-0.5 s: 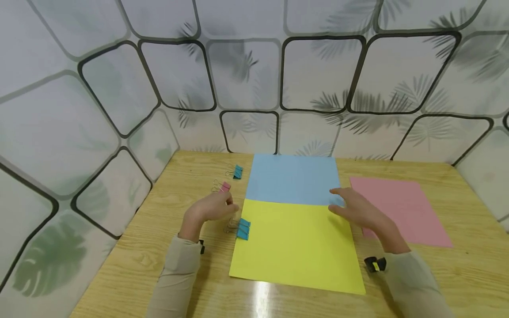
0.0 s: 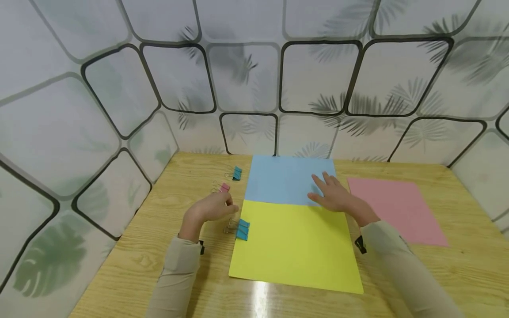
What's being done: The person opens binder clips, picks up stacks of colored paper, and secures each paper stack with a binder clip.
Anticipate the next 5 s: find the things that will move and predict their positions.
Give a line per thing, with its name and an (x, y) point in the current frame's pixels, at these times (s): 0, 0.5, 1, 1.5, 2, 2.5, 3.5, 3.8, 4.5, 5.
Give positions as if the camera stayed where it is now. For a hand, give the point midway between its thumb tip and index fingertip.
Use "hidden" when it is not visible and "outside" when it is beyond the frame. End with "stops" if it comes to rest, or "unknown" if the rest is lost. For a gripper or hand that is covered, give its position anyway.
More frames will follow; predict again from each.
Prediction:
pink binder clip: (224, 188) (224, 188) (224, 188) (224, 188) (224, 188) (223, 191) (225, 197) (222, 197) (215, 171) (215, 164)
left hand: (234, 210) (233, 209) (230, 208) (222, 199) (212, 183) (216, 183) (217, 193) (215, 188) (210, 172) (210, 170)
right hand: (311, 185) (301, 181) (300, 185) unknown

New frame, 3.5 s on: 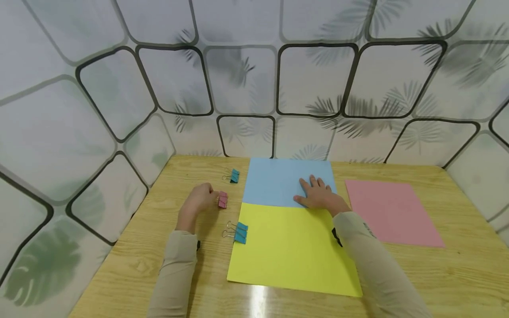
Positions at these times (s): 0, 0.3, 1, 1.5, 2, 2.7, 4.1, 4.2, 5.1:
pink binder clip: (223, 200) (220, 200) (213, 174) (213, 167) (213, 165) (214, 166) (211, 163) stops
left hand: (214, 196) (212, 191) (207, 175) (207, 173) (210, 171) (215, 175) (213, 173) stops

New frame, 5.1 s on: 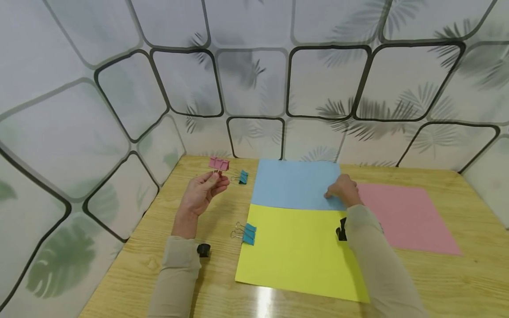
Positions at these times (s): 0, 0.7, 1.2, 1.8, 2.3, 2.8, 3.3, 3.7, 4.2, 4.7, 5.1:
pink binder clip: (220, 164) (218, 164) (220, 165) (220, 165) (221, 167) (223, 168) (228, 172) (238, 178) (246, 186) (251, 194) (254, 199)
blue paper stack: (299, 185) (299, 184) (300, 184) (299, 182) (302, 175) (315, 175) (320, 181) (315, 185) (313, 189) (312, 194) (311, 200)
left hand: (221, 174) (219, 174) (221, 175) (221, 175) (221, 176) (221, 178) (225, 182) (232, 186) (240, 193) (242, 202) (245, 206)
right hand: (334, 187) (337, 184) (339, 184) (336, 174) (341, 172) (355, 177) (362, 187) (359, 188) (356, 188) (352, 190) (352, 192)

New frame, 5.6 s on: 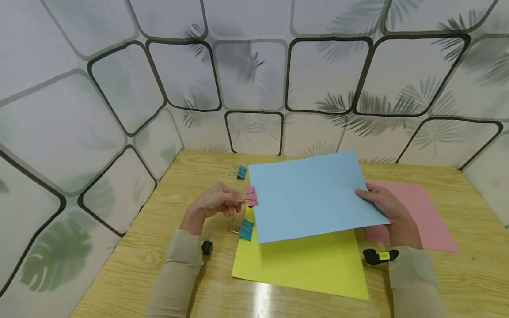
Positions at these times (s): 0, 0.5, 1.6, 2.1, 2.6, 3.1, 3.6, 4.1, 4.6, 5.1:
pink binder clip: (251, 196) (252, 197) (253, 198) (254, 199) (255, 199) (255, 197) (255, 193) (253, 188) (250, 183) (250, 177)
blue paper stack: (310, 196) (310, 196) (309, 197) (309, 197) (308, 197) (308, 196) (309, 194) (309, 191) (308, 186) (309, 178)
left hand: (242, 202) (242, 203) (243, 205) (245, 206) (245, 206) (246, 203) (248, 197) (247, 189) (244, 182) (244, 177)

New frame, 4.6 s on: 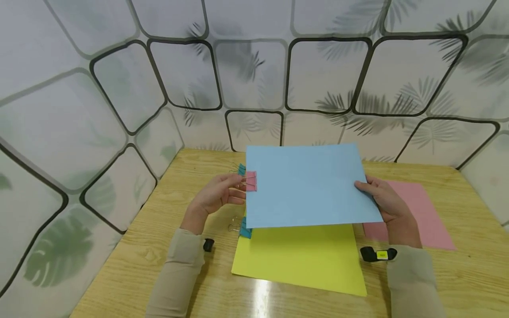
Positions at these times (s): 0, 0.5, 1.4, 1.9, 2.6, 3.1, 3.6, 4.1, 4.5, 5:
pink binder clip: (251, 181) (250, 175) (252, 168) (253, 165) (253, 161) (252, 160) (256, 160) (256, 164) (257, 167) (259, 168)
blue paper stack: (308, 185) (308, 176) (311, 171) (307, 169) (303, 169) (301, 167) (304, 168) (302, 171) stops
left hand: (244, 180) (244, 175) (246, 165) (247, 162) (246, 158) (251, 162) (253, 166) (254, 169) (255, 171) (257, 172)
right hand: (353, 178) (356, 170) (359, 165) (351, 163) (347, 170) (345, 170) (347, 172) (343, 173) stops

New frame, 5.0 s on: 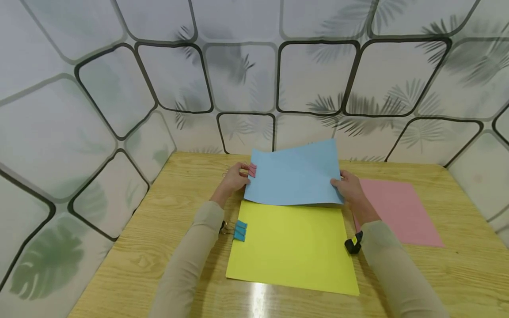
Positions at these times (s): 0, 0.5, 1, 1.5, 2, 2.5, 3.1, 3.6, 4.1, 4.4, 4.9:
right hand: (333, 174) (333, 174) (331, 174) (330, 175) (331, 177) (332, 176) (323, 189) stops

